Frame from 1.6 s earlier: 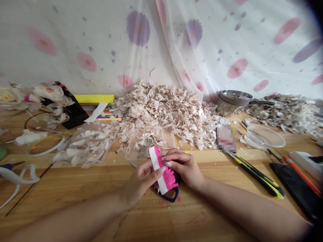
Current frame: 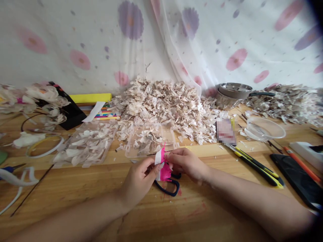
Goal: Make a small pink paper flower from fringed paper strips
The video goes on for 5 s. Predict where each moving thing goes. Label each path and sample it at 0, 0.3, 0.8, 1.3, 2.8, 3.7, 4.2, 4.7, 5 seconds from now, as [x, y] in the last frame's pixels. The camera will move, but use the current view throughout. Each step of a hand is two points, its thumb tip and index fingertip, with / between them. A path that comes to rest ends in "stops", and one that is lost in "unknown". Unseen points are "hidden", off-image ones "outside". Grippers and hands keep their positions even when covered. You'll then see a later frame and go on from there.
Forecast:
pink and white fringed paper strip: [162, 165] [163, 156] [161, 178] [160, 163] [163, 164] [165, 174] [165, 169] [167, 165] [164, 159]
left hand: [161, 164]/[165, 162] [155, 160]/[152, 155] [166, 168]/[164, 172] [166, 164]/[166, 150] [150, 158]/[156, 162] [168, 168]/[167, 157] [164, 166]/[167, 161] [162, 163]/[159, 163] [159, 168]/[164, 161]
right hand: [163, 156]/[172, 167] [168, 157]/[174, 166] [169, 177]/[173, 178] [169, 166]/[166, 166] [171, 161]/[175, 169] [172, 167]/[170, 169] [169, 165]/[174, 171] [168, 156]/[174, 164] [169, 152]/[175, 162]

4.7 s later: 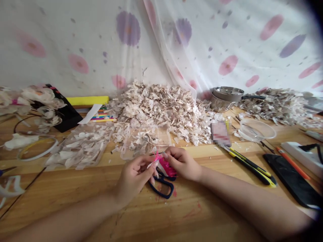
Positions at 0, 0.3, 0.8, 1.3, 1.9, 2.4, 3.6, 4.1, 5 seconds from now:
pink and white fringed paper strip: [162, 165] [158, 159] [165, 155] hidden hidden hidden hidden hidden hidden
left hand: [156, 164]/[154, 164] [154, 168]/[159, 162] [149, 142]/[154, 153] unknown
right hand: [163, 156]/[169, 164] [163, 152]/[170, 162] [175, 156]/[173, 160] unknown

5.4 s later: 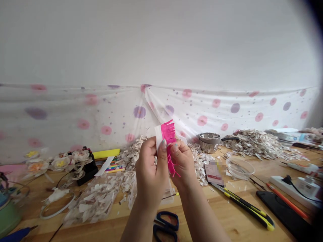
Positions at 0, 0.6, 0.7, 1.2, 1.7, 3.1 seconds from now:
pink and white fringed paper strip: [168, 147] [164, 153] [165, 156] [166, 169] [165, 181] [164, 172]
left hand: [167, 144]/[164, 136] [168, 147]/[164, 137] [171, 148]/[164, 139] [177, 157]/[169, 144] [182, 167]/[176, 150] [174, 157]/[168, 143]
right hand: [172, 144]/[172, 151] [177, 159]/[174, 149] [175, 162]/[172, 152] [173, 188]/[168, 171] [177, 192]/[175, 187] [175, 181]/[169, 169]

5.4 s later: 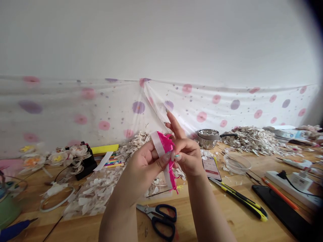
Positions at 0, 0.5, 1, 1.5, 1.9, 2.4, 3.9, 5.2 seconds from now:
pink and white fringed paper strip: [167, 157] [167, 156] [166, 155] [169, 156] [167, 153] [168, 148] [166, 145] [162, 140]
left hand: [176, 154]/[174, 138] [175, 154]/[173, 141] [174, 152]/[173, 142] [178, 155]/[177, 144] [176, 152]/[173, 139] [175, 150]/[170, 134] [173, 148]/[170, 135] [172, 146]/[170, 140]
right hand: [173, 156]/[173, 158] [173, 152]/[168, 152] [172, 151]/[168, 150] [175, 154]/[178, 153] [175, 150]/[172, 149] [175, 140]/[174, 147] [172, 140]/[170, 142] [174, 137]/[174, 146]

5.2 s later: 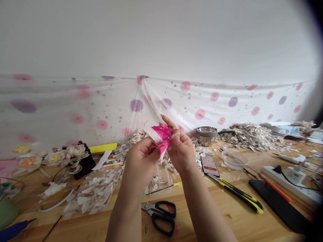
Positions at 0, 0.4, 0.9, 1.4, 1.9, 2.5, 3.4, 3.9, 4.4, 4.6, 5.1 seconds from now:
pink and white fringed paper strip: [160, 138] [158, 136] [157, 131] [155, 138] [142, 136] [139, 136] [141, 139] [136, 144] [135, 143] [139, 143] [138, 143]
wire stem with yellow paper stamen: [163, 189] [163, 189] [163, 189] [163, 189] [163, 189] [169, 193] [166, 148] stops
left hand: [170, 143]/[169, 137] [160, 136]/[159, 133] [161, 135]/[157, 130] [166, 138]/[158, 132] [150, 133]/[145, 130] [147, 133]/[143, 130] [156, 134]/[150, 131] [150, 131]/[148, 131] [148, 130]/[144, 131] [153, 131]/[149, 133] [153, 131]/[149, 134]
right hand: [172, 135]/[173, 144] [185, 133]/[173, 123] [163, 143]/[161, 138] [169, 139]/[169, 128] [186, 178]/[188, 178] [171, 172]/[169, 173] [164, 144]/[164, 148] [167, 139]/[166, 145] [166, 139]/[166, 147] [168, 137]/[167, 146] [167, 138]/[164, 138]

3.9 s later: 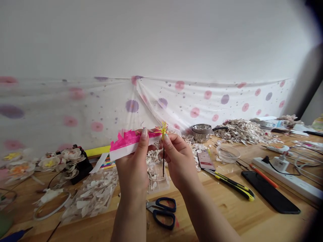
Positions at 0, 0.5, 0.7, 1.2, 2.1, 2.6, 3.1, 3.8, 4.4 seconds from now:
pink and white fringed paper strip: [135, 143] [135, 142] [138, 142] [138, 142] [145, 143] [147, 148] [139, 144] [141, 142] [146, 136]
wire stem with yellow paper stamen: [164, 148] [163, 147] [164, 148] [165, 147] [171, 146] [168, 138] [163, 139] [173, 151] [169, 141]
left hand: [148, 129]/[146, 130] [147, 129]/[143, 130] [151, 129]/[147, 132] [151, 130]/[147, 133] [157, 131]/[157, 131] [169, 135]/[159, 133] [161, 134]/[154, 131] [163, 135]/[155, 130] [159, 134]/[160, 136]
right hand: [165, 136]/[164, 142] [164, 137]/[165, 145] [165, 135]/[165, 143] [164, 136]/[162, 136] [167, 134]/[169, 137] [173, 140]/[167, 137] [162, 140]/[165, 134] [170, 138]/[169, 143] [167, 137]/[168, 138]

